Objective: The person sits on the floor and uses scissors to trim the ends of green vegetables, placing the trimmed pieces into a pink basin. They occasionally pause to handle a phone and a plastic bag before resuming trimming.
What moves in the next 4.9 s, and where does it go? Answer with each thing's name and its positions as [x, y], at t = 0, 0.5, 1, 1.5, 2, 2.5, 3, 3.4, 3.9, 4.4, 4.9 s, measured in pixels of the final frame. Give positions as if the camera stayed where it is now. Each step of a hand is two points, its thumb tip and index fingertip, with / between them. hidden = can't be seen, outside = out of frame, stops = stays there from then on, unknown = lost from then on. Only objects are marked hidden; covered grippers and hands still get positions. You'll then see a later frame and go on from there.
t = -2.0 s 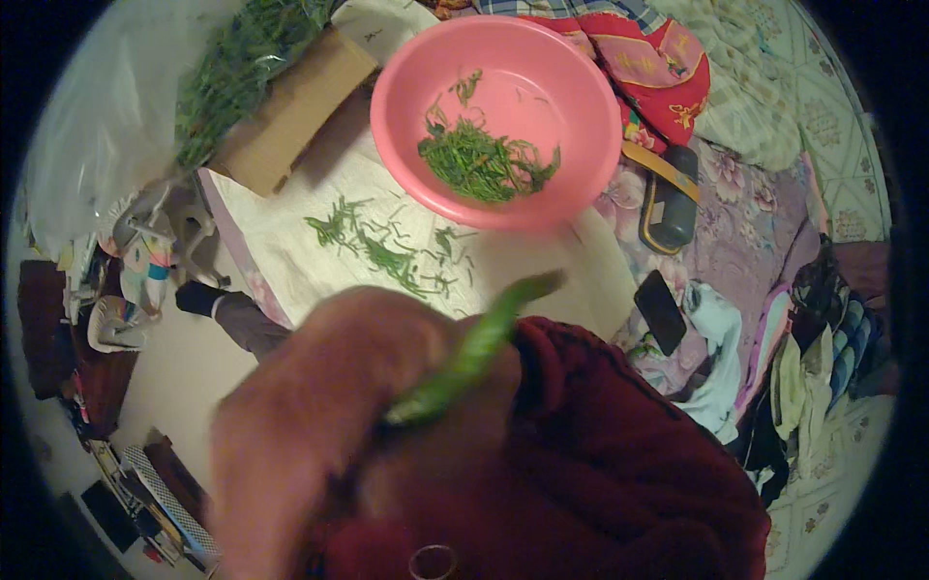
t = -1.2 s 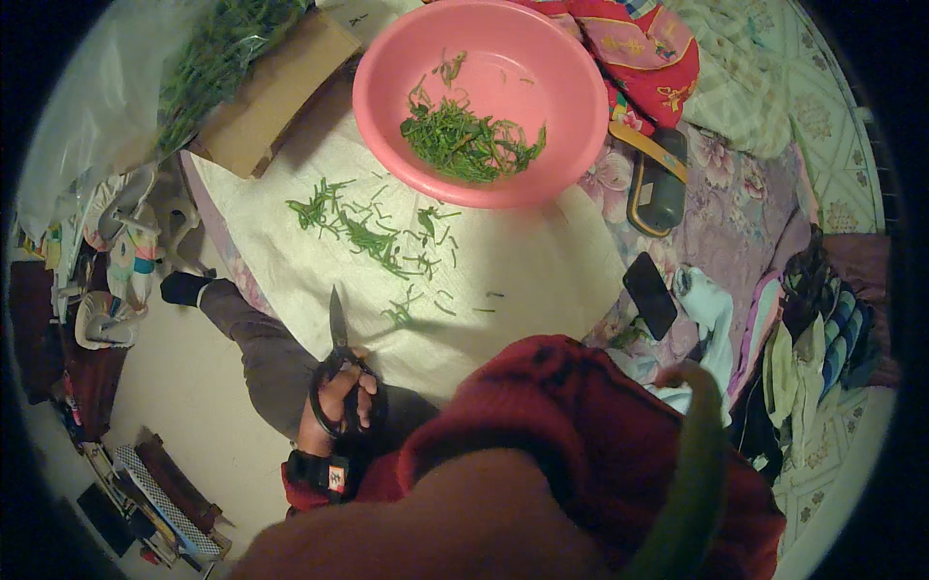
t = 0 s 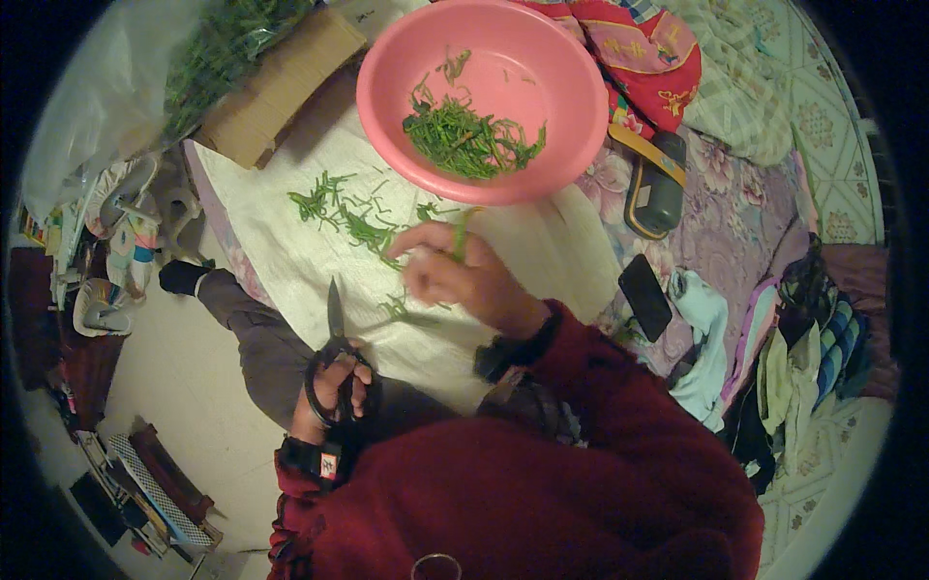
black scissors: [338, 352] [337, 350] [339, 351] [336, 350] [333, 352] [333, 354] [332, 358] [331, 357] [332, 358] [329, 361] [320, 377]
pink plastic basin: [482, 101] [482, 99] [540, 68] [737, 161] [727, 223] [724, 232] stops
white woven sack: [399, 261] [399, 261] [399, 261] [399, 261] [399, 261] [399, 261] [423, 217] [447, 233] [434, 219] [425, 218] [432, 197]
small bunch of green chili peppers: [460, 239] [547, 190] [620, 194] [722, 268] [710, 280] [631, 243] [608, 241] [639, 246] [653, 216] [470, 362] [532, 272]
left hand: [347, 355]/[358, 348] [348, 356]/[358, 345] [348, 356]/[358, 345] [348, 357]/[357, 347] [344, 358]/[354, 349] [343, 359]/[353, 351] [341, 361]/[353, 352] [343, 360]/[352, 353] [344, 361]/[357, 361] [342, 363]/[351, 355] [335, 386]/[336, 368]
right hand: [410, 274]/[390, 261] [531, 183]/[521, 196] [586, 182]/[583, 196] [687, 247]/[694, 237] [709, 259]/[694, 261] [634, 244]/[627, 238] [586, 244]/[593, 228] [596, 251]/[599, 231] [631, 225]/[630, 213] [477, 383]/[454, 348] [523, 284]/[514, 282]

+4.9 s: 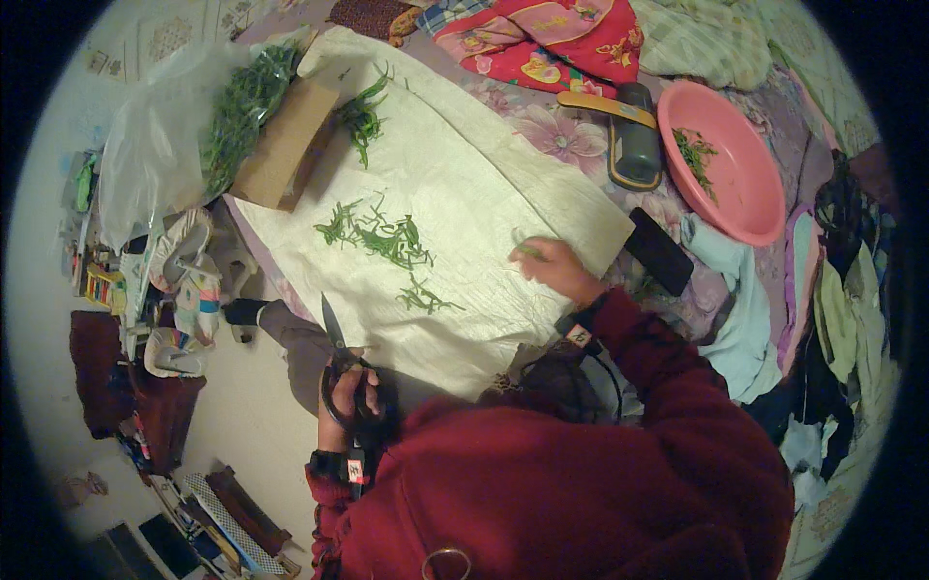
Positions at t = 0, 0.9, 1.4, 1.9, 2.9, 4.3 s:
black scissors: [344, 362] [293, 429] [309, 372] [350, 324] [402, 287] [353, 330]
small bunch of green chili peppers: [525, 248] [558, 232] [558, 238] [600, 250] [606, 270] [637, 285]
left hand: [356, 368]/[360, 356] [312, 434]/[302, 403] [329, 379]/[323, 355] [371, 336]/[367, 308] [432, 308]/[419, 269] [378, 346]/[371, 310]
right hand: [518, 259]/[512, 261] [551, 240]/[542, 248] [553, 244]/[544, 255] [586, 266]/[582, 269] [598, 273]/[596, 287] [636, 296]/[643, 272]

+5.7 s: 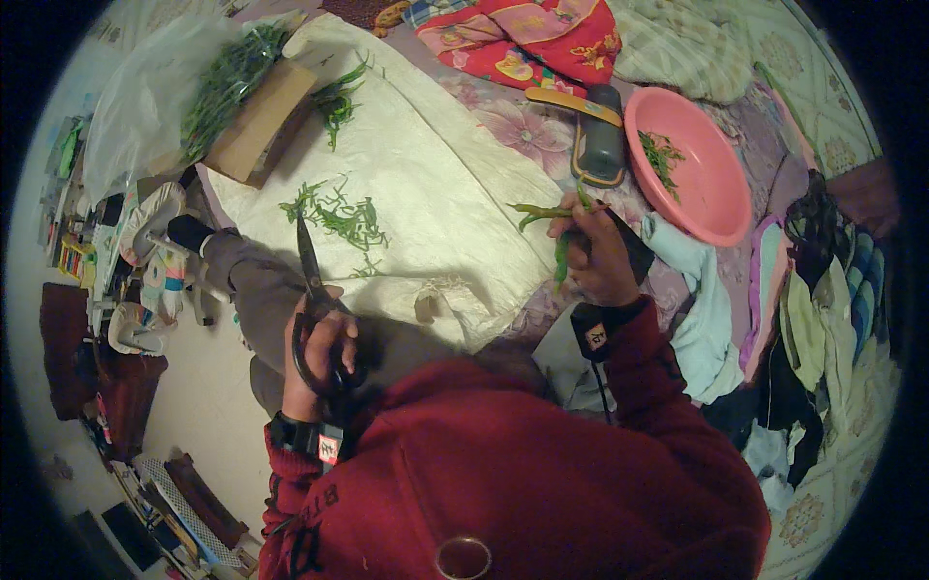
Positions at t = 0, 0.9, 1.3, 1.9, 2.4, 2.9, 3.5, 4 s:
small bunch of green chili peppers: [557, 220] [488, 241] [491, 227] [475, 220] [474, 201] [468, 220] [436, 216] [443, 208]
right hand: [579, 205]/[564, 202] [504, 262]/[501, 238] [512, 238]/[511, 223] [481, 232]/[484, 222] [473, 213]/[475, 207] [470, 235]/[477, 237] [431, 229]/[443, 221] [439, 223]/[442, 229]

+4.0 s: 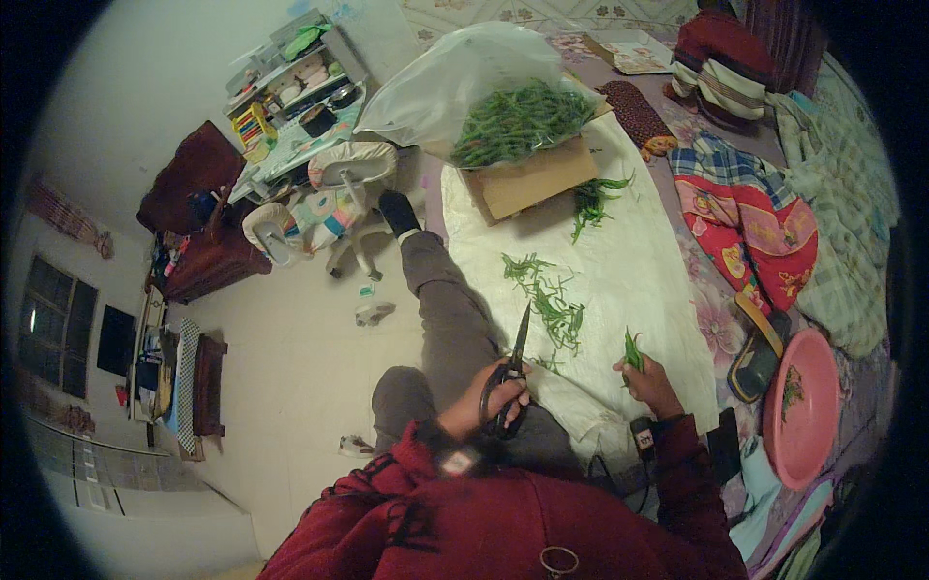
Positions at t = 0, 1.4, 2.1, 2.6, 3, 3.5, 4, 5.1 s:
black scissors: [514, 371] [507, 364] [507, 368] [512, 365] [546, 377] [470, 412] [406, 452] [429, 450]
small bunch of green chili peppers: [633, 354] [646, 352] [656, 356] [647, 387] [640, 386] [670, 387] [657, 422] [642, 433]
left hand: [523, 383]/[530, 370] [516, 380]/[519, 369] [517, 380]/[520, 369] [523, 380]/[527, 372] [556, 388]/[561, 381] [483, 423]/[489, 406] [421, 467]/[429, 443] [448, 470]/[459, 443]
right hand: [624, 364]/[621, 368] [636, 350]/[621, 352] [645, 360]/[634, 365] [634, 398]/[630, 406] [630, 397]/[628, 406] [655, 398]/[656, 410] [643, 419]/[644, 426] [631, 436]/[625, 442]

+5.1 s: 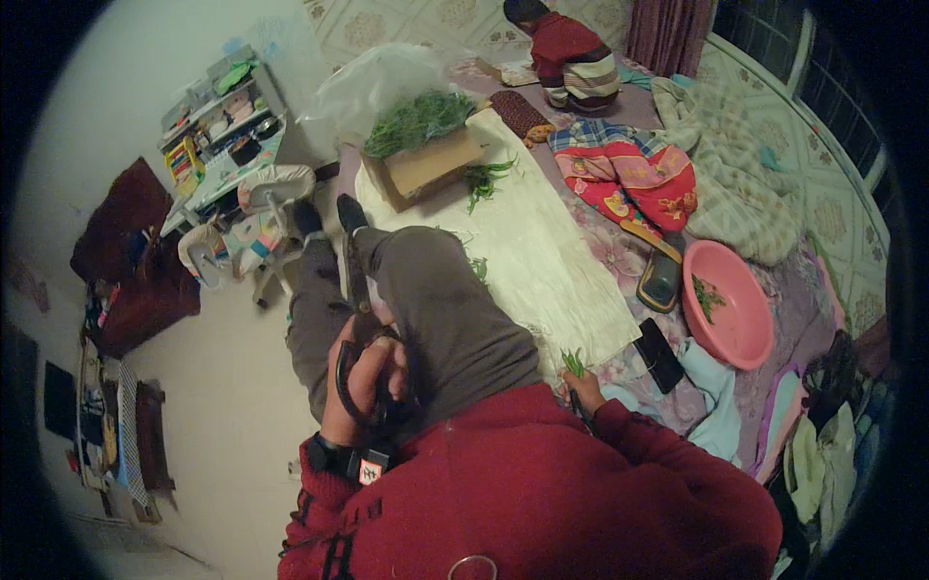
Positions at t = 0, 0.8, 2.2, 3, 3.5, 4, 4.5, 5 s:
black scissors: [364, 328] [366, 341] [420, 294] [441, 304] [510, 274] [518, 224] [441, 258] [426, 251]
small bunch of green chili peppers: [573, 365] [575, 360] [577, 363] [582, 359] [586, 357] [619, 347] [642, 252] [555, 130]
left hand: [384, 341]/[390, 324] [384, 354]/[387, 333] [436, 304]/[439, 291] [451, 310]/[455, 304] [519, 282]/[515, 278] [530, 232]/[528, 224] [450, 267]/[457, 258] [433, 257]/[439, 252]
right hand: [563, 371]/[560, 379] [567, 367]/[566, 376] [566, 379]/[561, 374] [566, 391]/[559, 388] [579, 363]/[569, 361] [605, 357]/[599, 351] [624, 259]/[621, 262] [538, 138]/[539, 143]

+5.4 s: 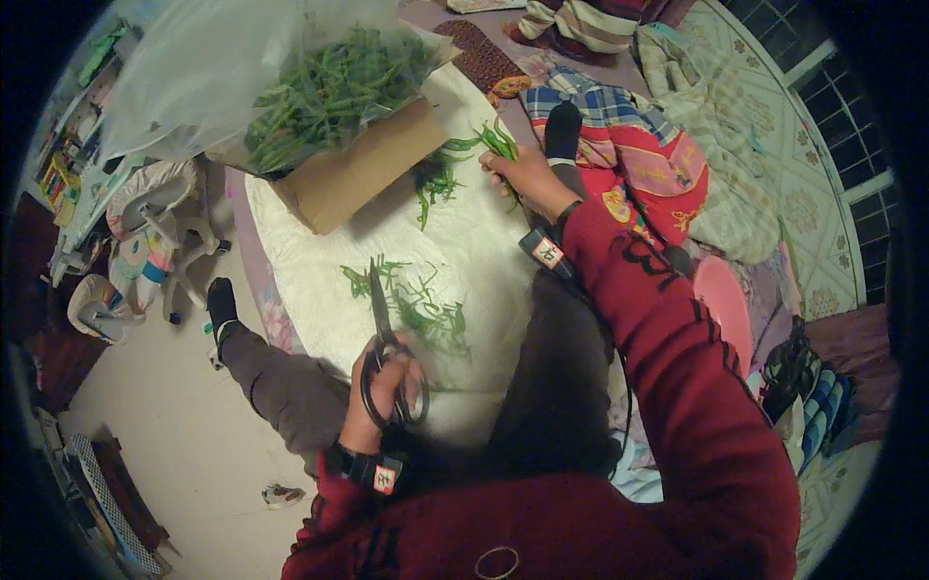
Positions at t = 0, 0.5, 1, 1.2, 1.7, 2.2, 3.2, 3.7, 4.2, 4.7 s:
black scissors: [388, 344] [375, 350] [376, 351] [377, 348] [378, 362] [389, 367] [433, 422] [420, 409] stops
small bunch of green chili peppers: [499, 146] [469, 201] [444, 248] [455, 286] [478, 254] [485, 255] [502, 361] [508, 313] [503, 291] [514, 300]
pile of whole green chili peppers: [436, 174] [444, 192] [432, 262] [436, 304] stops
left hand: [401, 356]/[405, 341] [389, 362]/[394, 346] [388, 356]/[392, 343] [390, 354]/[393, 343] [394, 369]/[396, 354] [402, 375]/[405, 356] [433, 453]/[451, 418] [427, 438]/[435, 408] [425, 423]/[429, 402] [424, 425]/[435, 404]
right hand: [484, 159]/[487, 164] [440, 161]/[438, 151] [449, 256]/[438, 249] [465, 293]/[447, 287] [483, 264]/[481, 260] [477, 274]/[482, 268] [504, 378]/[494, 372] [505, 334]/[509, 325] [506, 312]/[512, 301] [501, 306]/[502, 306]

